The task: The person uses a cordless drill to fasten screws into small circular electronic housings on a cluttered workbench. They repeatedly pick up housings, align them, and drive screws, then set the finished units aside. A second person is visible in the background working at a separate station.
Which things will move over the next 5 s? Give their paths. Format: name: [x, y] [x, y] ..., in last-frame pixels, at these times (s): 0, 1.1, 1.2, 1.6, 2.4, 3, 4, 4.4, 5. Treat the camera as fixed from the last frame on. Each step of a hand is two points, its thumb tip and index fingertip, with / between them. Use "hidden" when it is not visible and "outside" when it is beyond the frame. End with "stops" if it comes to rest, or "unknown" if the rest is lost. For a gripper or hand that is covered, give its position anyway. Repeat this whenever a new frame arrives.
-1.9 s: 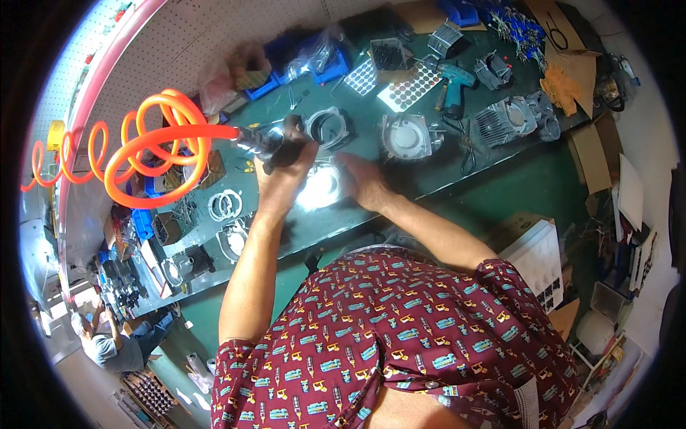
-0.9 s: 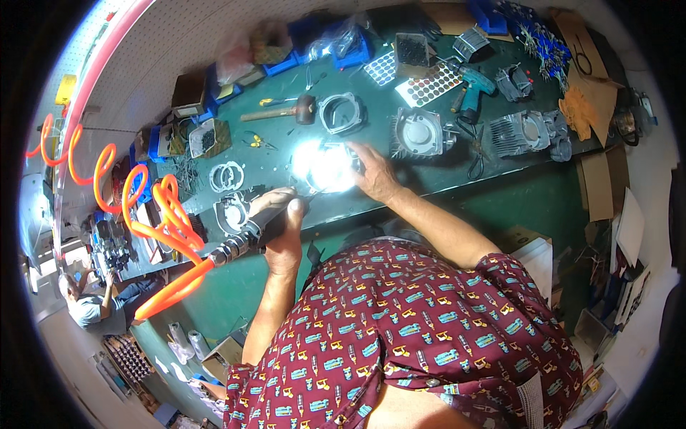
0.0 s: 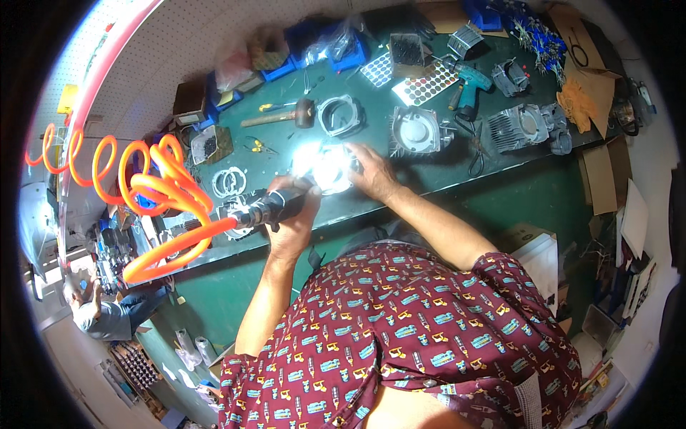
black pneumatic screwdriver with orange coiled hose: [272, 208] [241, 177] [243, 174] [249, 176] [280, 204] [304, 169] [185, 226] [187, 220] [207, 188]
left hand: [318, 191]/[305, 185] [282, 167]/[271, 156] [283, 164]/[273, 154] [290, 165]/[281, 160] [323, 179]/[310, 173] [346, 167]/[334, 159] [202, 205]/[191, 203] [211, 202]/[201, 197] [229, 190]/[219, 185]
right hand: [347, 171]/[349, 143] [350, 170]/[350, 142] [351, 171]/[350, 143] [349, 169]/[349, 141] [356, 158]/[352, 139] [349, 161]/[345, 143] [275, 205]/[275, 175] stops

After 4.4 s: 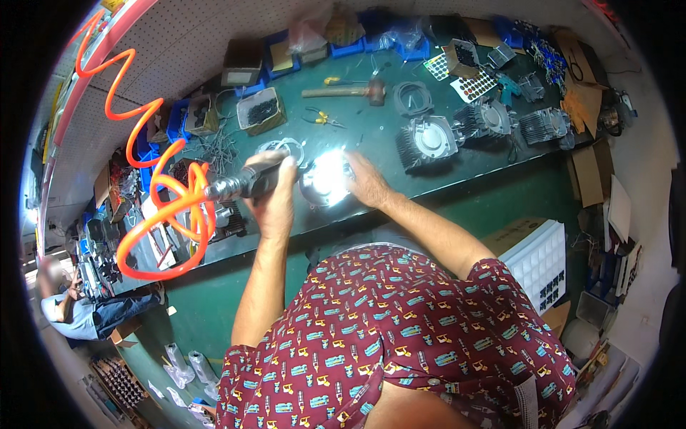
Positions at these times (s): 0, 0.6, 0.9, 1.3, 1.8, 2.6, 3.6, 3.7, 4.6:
black pneumatic screwdriver with orange coiled hose: [252, 182] [287, 144] [238, 208] [255, 242] [258, 248] [283, 226] [271, 234] [266, 231] [236, 221]
left hand: [293, 161]/[278, 154] [318, 149]/[308, 141] [290, 182]/[274, 170] [293, 216]/[276, 210] [296, 218]/[279, 212] [320, 205]/[310, 198] [311, 212]/[300, 210] [308, 211]/[298, 207] [270, 196]/[255, 189]

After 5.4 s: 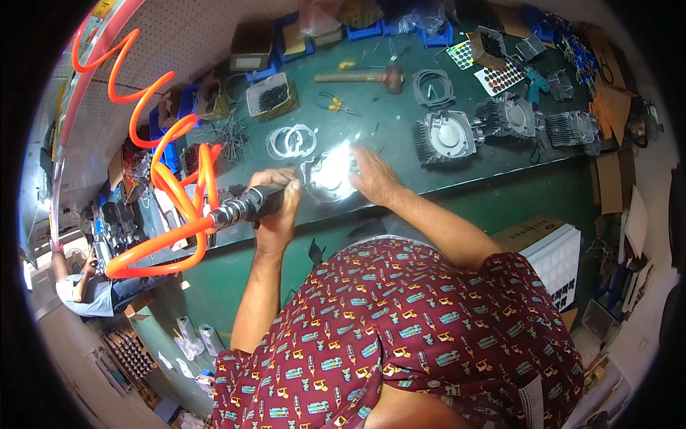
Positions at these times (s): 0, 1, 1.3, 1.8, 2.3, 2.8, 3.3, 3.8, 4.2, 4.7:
black pneumatic screwdriver with orange coiled hose: [253, 204] [278, 215] [312, 175] [306, 181] [148, 250] [153, 234] [161, 196] [147, 234] [159, 258] [167, 252]
left hand: [298, 183]/[285, 182] [327, 191]/[314, 181] [346, 172]/[338, 167] [343, 182]/[330, 168] [165, 224]/[156, 222] [165, 214]/[159, 212] [181, 195]/[175, 192] [166, 221]/[158, 215] [173, 242]/[166, 238] [183, 238]/[173, 234]
right hand: [349, 176]/[351, 149] [351, 163]/[345, 149] [351, 162]/[345, 147] [352, 162]/[345, 147] [275, 184]/[271, 161] [233, 209]/[232, 184] stops

